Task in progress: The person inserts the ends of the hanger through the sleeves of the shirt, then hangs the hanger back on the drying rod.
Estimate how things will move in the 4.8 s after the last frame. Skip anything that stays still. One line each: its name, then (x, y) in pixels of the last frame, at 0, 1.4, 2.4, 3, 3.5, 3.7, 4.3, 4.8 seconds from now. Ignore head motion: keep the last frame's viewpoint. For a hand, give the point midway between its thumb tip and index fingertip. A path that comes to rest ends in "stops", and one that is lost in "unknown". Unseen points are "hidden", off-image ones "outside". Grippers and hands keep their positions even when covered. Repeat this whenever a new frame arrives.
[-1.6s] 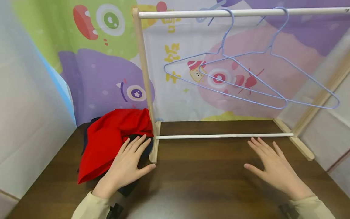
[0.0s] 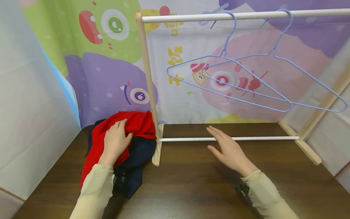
red collared shirt: (119, 135) (125, 130) (131, 140) (140, 140) (150, 142) (158, 143) (171, 144) (178, 148)
left hand: (130, 125) (141, 130) (159, 144) (164, 146) (158, 139) (156, 137) (162, 137) (166, 138)
right hand: (204, 136) (160, 130) (154, 131) (164, 127) (175, 124) (181, 123) (195, 123) (202, 129)

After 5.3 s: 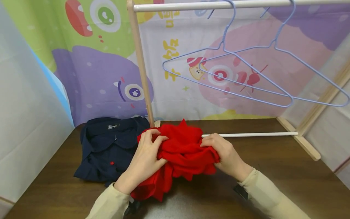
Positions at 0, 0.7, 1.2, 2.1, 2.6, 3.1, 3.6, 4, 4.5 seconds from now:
red collared shirt: (176, 158) (180, 167) (183, 171) (185, 173) (181, 176) (181, 178) (181, 178) (183, 179) (180, 176)
left hand: (165, 145) (171, 162) (173, 166) (177, 171) (178, 155) (180, 155) (182, 155) (184, 161) (172, 147)
right hand: (200, 145) (207, 167) (206, 181) (199, 184) (182, 168) (180, 161) (185, 149) (187, 151) (188, 158)

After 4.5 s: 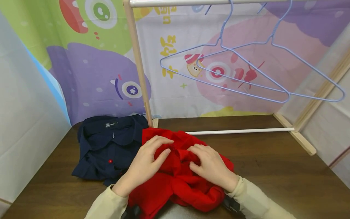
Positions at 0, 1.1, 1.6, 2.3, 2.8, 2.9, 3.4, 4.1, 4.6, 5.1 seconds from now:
left hand: (170, 144) (153, 138) (153, 135) (156, 137) (161, 147) (161, 149) (162, 164) (162, 159) stops
right hand: (186, 155) (190, 147) (189, 155) (204, 133) (212, 130) (210, 131) (200, 151) (193, 154) (197, 152) (199, 147)

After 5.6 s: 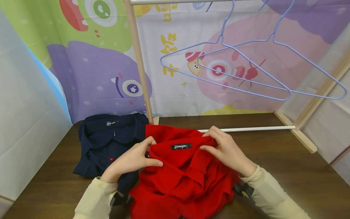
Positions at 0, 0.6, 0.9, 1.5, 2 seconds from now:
red collared shirt: (183, 175) (181, 175) (182, 175) (182, 173) (181, 167)
left hand: (158, 154) (157, 141) (157, 139) (153, 136) (142, 126)
right hand: (199, 143) (202, 136) (205, 137) (215, 136) (220, 127)

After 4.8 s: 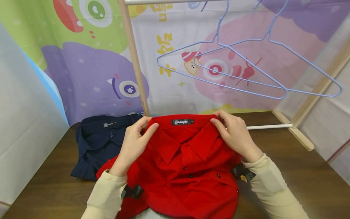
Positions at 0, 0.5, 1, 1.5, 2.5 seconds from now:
right hand: (208, 119) (207, 118) (217, 108) (236, 73) (221, 44)

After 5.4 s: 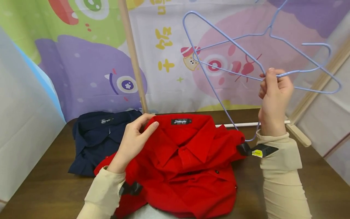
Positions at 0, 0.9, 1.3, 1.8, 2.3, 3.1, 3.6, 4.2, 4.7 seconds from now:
light blue wire hanger: (238, 76) (274, 75) (264, 77) (274, 74) (208, 79) (184, 113) (183, 117) (184, 121) (186, 122)
left hand: (157, 120) (162, 125) (162, 125) (161, 124) (157, 120) (151, 119) (149, 120) (140, 116) (136, 116)
right hand: (261, 74) (295, 88) (283, 90) (295, 85) (237, 93) (210, 99) (206, 99) (206, 98) (209, 100)

